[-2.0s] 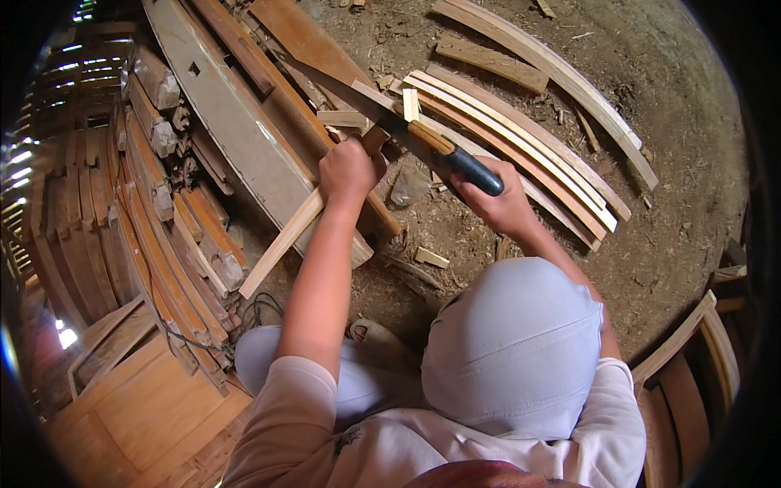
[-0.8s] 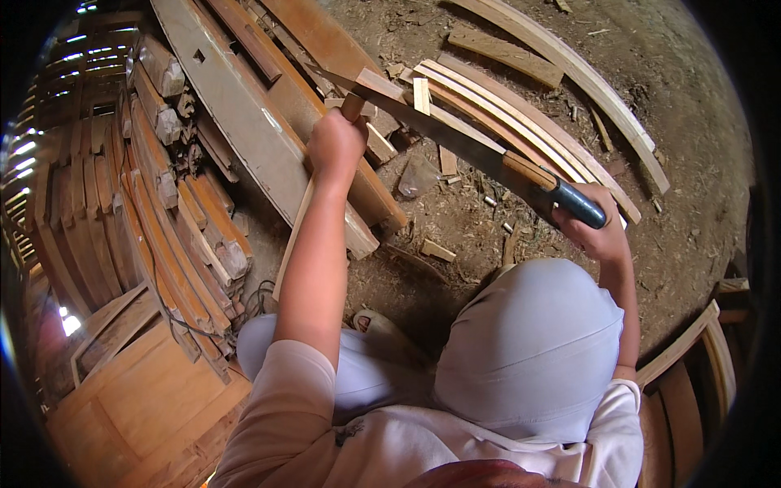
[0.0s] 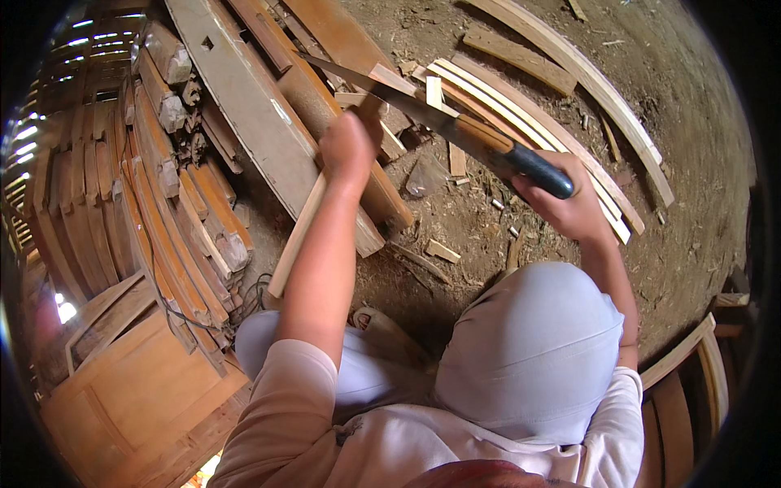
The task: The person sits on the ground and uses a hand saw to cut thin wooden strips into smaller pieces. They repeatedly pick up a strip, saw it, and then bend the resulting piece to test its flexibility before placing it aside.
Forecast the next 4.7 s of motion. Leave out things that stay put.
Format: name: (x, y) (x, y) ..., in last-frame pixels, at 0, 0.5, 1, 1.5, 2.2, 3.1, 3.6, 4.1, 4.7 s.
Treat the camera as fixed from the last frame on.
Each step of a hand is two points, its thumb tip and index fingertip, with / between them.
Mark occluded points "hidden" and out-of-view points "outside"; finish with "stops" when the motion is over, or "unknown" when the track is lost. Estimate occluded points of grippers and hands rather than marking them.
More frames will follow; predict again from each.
hand saw with blue blade: (439, 122) (381, 86) (462, 138) (542, 127) (505, 135) stops
short curved wooden strip: (311, 205) (324, 197) (322, 203) (336, 201) (276, 273) (167, 238) (196, 220) (195, 220) (213, 265)
pale curved wooden strip: (314, 207) (327, 199) (325, 205) (339, 203) (277, 276) (559, 86) (577, 80) stops
tan curved wooden strip: (559, 132) (559, 132) (559, 132) (559, 132) (559, 132) (559, 132) (559, 132) (588, 90) hidden
left hand: (368, 124)/(361, 130) (392, 135)/(379, 136) (373, 125)/(365, 130) (388, 136)/(376, 139) (363, 224)/(345, 216) (194, 207)/(181, 217) (219, 201)/(207, 213) (221, 208)/(201, 207) (237, 189)/(224, 186)
right hand: (524, 191)/(515, 176) (440, 152)/(438, 150) (550, 216)/(549, 199) (558, 239)/(571, 236) (384, 191)/(387, 220) (665, 170)/(658, 176) (617, 171)/(621, 165) (623, 158)/(626, 154) unknown

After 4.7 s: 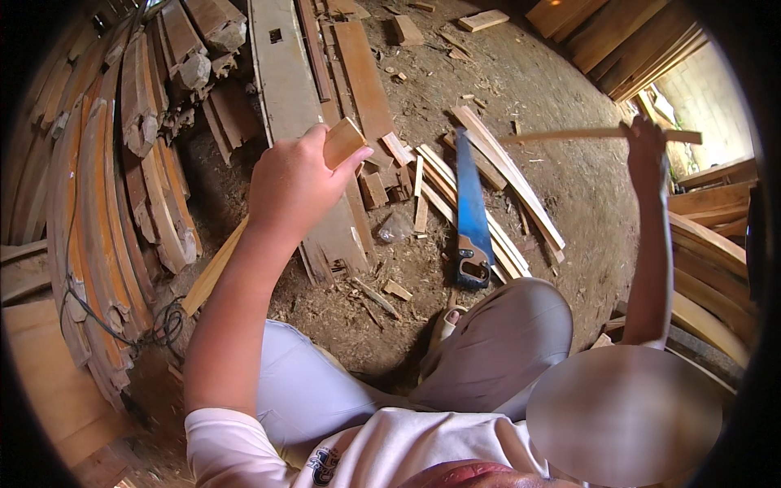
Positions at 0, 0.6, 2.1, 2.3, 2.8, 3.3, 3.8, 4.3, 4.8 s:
short curved wooden strip: (250, 220) (216, 204) (270, 229) (268, 228) (267, 228) (234, 193) (238, 202) (261, 191) (309, 203)
tan curved wooden strip: (598, 133) (301, 85) (268, 219) (266, 219) (265, 218) (242, 185) (239, 190) (264, 183) (316, 198)
left hand: (363, 153)/(322, 148) (180, 71)/(212, 87) (116, 162)/(146, 163) (114, 162)/(145, 163) (113, 161)/(143, 166) (144, 101)/(157, 128) (142, 97)/(156, 129) (328, 126)/(308, 134) (375, 173)/(363, 167)
right hand: (633, 132)/(631, 120) (346, 186)/(335, 170) (294, 237)/(291, 234) (293, 236)/(290, 234) (293, 235)/(292, 234) (328, 238)/(314, 230) (328, 254)/(319, 238) (471, 265)/(472, 256) (459, 289)/(461, 274)

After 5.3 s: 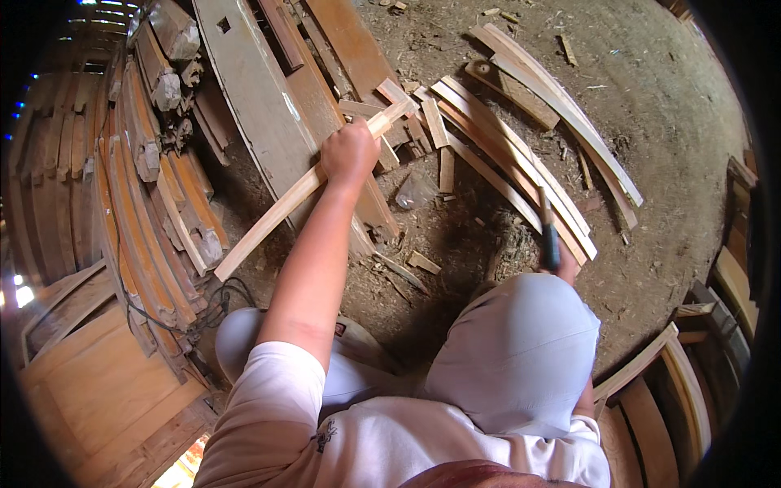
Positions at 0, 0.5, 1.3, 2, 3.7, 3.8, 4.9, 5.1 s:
hand saw with blue blade: (543, 195) (435, 111) (408, 113) (417, 124) (405, 113) (397, 107) (487, 145) (495, 146)
left hand: (375, 138)/(359, 135) (370, 135)/(360, 135) (366, 135)/(354, 133) (366, 142)/(355, 139) (371, 139)/(359, 139) (373, 141)/(363, 142) (346, 120)/(334, 123) (345, 123)/(332, 125)
right hand: (537, 264)/(545, 244) (495, 192)/(490, 182) (461, 173)/(461, 161) (471, 198)/(457, 164) (471, 172)/(455, 142) (461, 166)/(445, 136) (588, 223)/(565, 171) (586, 220)/(565, 172)

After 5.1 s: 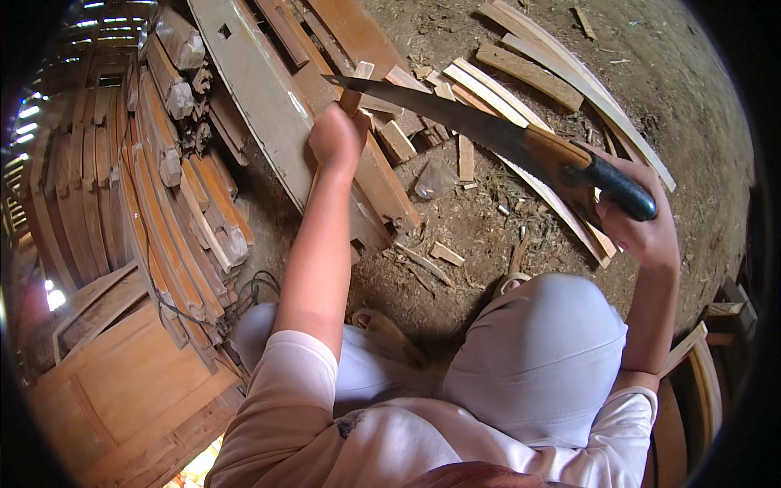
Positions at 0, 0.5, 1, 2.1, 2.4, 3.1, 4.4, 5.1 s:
hand saw with blue blade: (494, 134) (498, 142) (388, 83) (423, 127) (400, 141) stops
short curved wooden strip: (317, 177) (311, 185) (333, 196) (289, 241) (328, 247) (284, 223) (126, 237) (253, 213)
tan curved wooden strip: (320, 170) (313, 177) (340, 187) (302, 235) (342, 242) (533, 66) hidden hidden
wide pale curved wooden strip: hidden hidden hidden hidden hidden hidden (467, 41) (220, 188)
left hand: (358, 114)/(345, 117) (338, 108)/(333, 113) (389, 136)/(374, 134) (360, 216)/(349, 206) (410, 235)/(395, 216) (401, 245)/(369, 214) (102, 191)/(120, 177) (129, 211)/(154, 188)
right hand: (610, 214)/(586, 158) (622, 251)/(614, 168) (482, 167)/(458, 94) (499, 177)/(507, 186) (500, 195)/(495, 202) (645, 180)/(637, 173) (568, 144)/(569, 144) (248, 219)/(269, 207)

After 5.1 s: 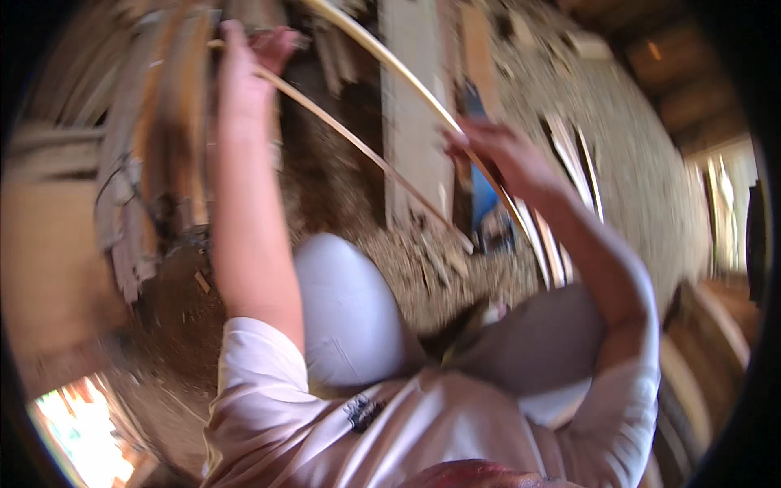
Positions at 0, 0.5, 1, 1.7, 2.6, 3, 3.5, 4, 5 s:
short curved wooden strip: (348, 137) (372, 155) (377, 163) (379, 164) (381, 152) (355, 134) (363, 146) (362, 156) (355, 126)
wide pale curved wooden strip: (427, 95) (384, 143) (382, 155) (383, 157) (384, 146) (356, 127) (361, 135) (364, 148) (355, 117)
left hand: (226, 28)/(265, 36) (242, 56)/(283, 59) (230, 61)/(270, 65) (235, 62)/(266, 66) (234, 53)/(270, 69) (214, 31)/(246, 49) (200, 48)/(230, 59) (201, 68)/(226, 79) (249, 34)/(275, 52)
right hand: (455, 135)/(442, 140) (404, 160)/(403, 169) (396, 166)/(401, 173) (397, 166)/(400, 174) (406, 165)/(411, 185) (426, 201)/(425, 194) (457, 225)/(431, 208) (459, 209)/(433, 208) (456, 225)/(450, 211)

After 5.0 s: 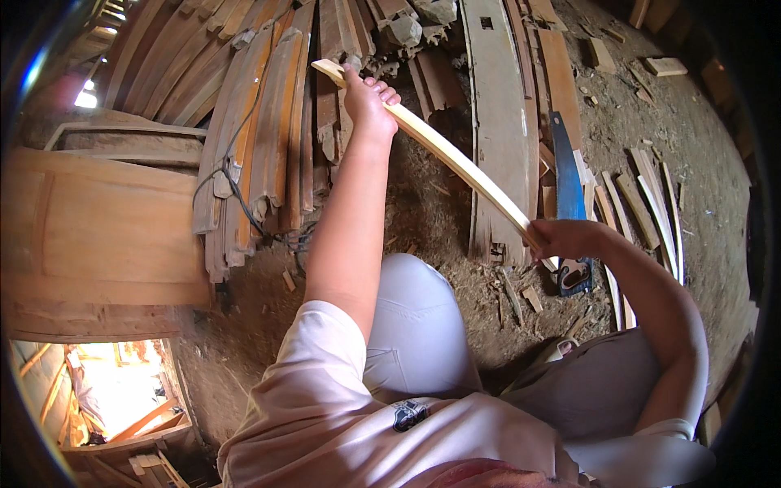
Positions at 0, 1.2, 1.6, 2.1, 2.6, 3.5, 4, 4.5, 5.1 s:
hand saw with blue blade: (570, 195) (570, 195) (570, 195) (570, 195) (570, 195) (547, 210) (548, 223) (603, 231) (577, 203)
short curved wooden strip: (442, 156) (446, 153) (458, 176) (448, 170) (445, 157) (494, 204) (491, 208) stops
wide pale curved wooden strip: (442, 148) (441, 144) (457, 168) (447, 163) (444, 147) (505, 199) (500, 204) stops
left hand: (342, 65)/(368, 83) (333, 75)/(366, 88) (322, 81)/(342, 102) (319, 86)/(338, 105) (271, 32)/(305, 53) (562, 191)/(549, 180) (556, 202)/(547, 189) (557, 204)/(547, 191) (553, 206)/(544, 196)
right hand: (531, 259)/(529, 246) (526, 220)/(540, 228) (510, 210)/(543, 233) (505, 209)/(537, 240) (543, 228)/(549, 205) (571, 286)/(587, 280) (584, 283)/(585, 278) (638, 280)/(641, 276) (620, 261)/(624, 239)

